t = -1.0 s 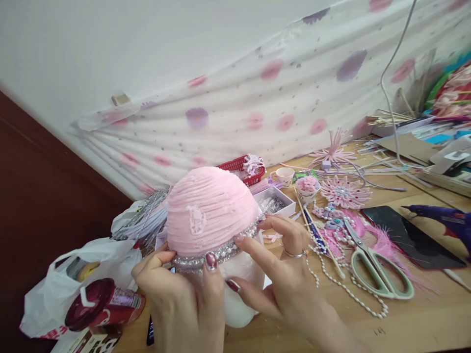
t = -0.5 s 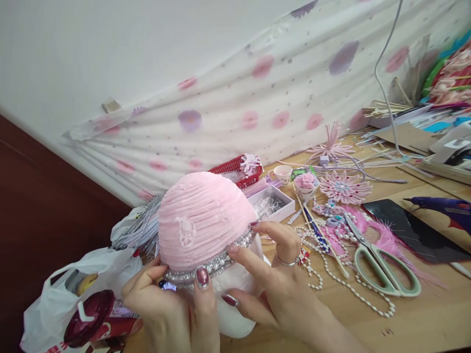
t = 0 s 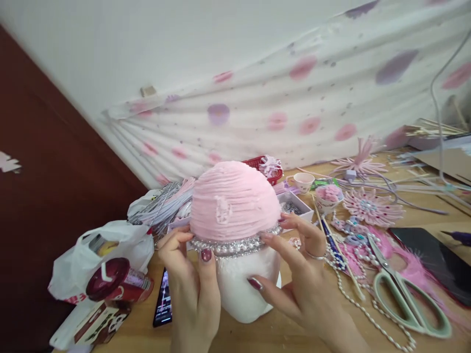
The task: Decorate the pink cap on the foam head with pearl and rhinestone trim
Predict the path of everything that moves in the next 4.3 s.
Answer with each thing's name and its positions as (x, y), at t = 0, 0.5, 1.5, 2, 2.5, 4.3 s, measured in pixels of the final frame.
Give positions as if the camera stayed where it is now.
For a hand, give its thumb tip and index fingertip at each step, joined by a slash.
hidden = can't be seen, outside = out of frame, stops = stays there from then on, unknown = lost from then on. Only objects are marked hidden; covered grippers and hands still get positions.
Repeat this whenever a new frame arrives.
silver tinsel trim strip: (231, 244) (223, 239) (225, 239) (223, 230) (235, 217) (250, 243)
left hand: (204, 247)/(193, 237) (219, 236)/(194, 236) (194, 236)/(193, 233) (189, 222)/(184, 215) (197, 205)/(200, 195) (205, 230)/(198, 231)
right hand: (256, 265)/(258, 238) (248, 259)/(253, 230) (244, 259)/(243, 236) (245, 256)/(247, 231) unknown

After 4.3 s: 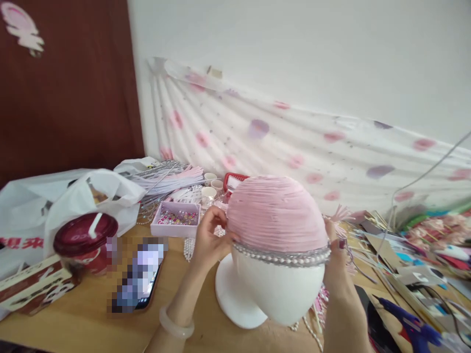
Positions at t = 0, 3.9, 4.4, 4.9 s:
silver tinsel trim strip: (281, 254) (218, 302) hidden hidden
blue hot glue gun: (412, 326) hidden hidden (454, 315)
left hand: (240, 226)/(224, 224) (245, 304)/(227, 283) unknown

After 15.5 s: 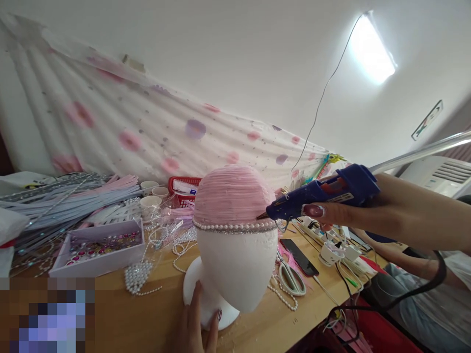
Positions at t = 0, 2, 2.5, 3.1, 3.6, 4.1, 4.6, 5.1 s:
silver tinsel trim strip: hidden hidden hidden (272, 327) (283, 237) (264, 218) (257, 221) (247, 213)
blue hot glue gun: (330, 193) (322, 258) stops
right hand: (304, 213)/(294, 217) (327, 277)/(338, 286) unknown

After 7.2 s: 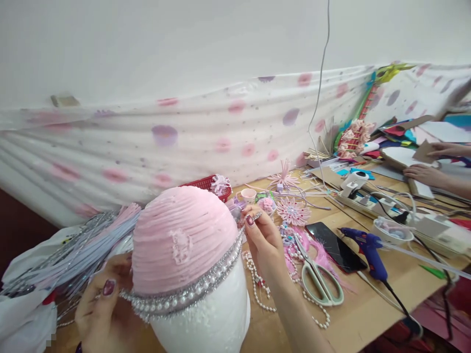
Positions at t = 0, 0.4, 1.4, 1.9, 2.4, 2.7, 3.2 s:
silver tinsel trim strip: (195, 289) (195, 288) (216, 242) (204, 220) (198, 245) (195, 241) (193, 243)
right hand: (246, 218)/(244, 223) (245, 218)/(241, 223) (249, 210)/(248, 210) (238, 198)/(237, 202) (237, 204)/(230, 208) (239, 206)/(232, 210) (238, 206)/(233, 214)

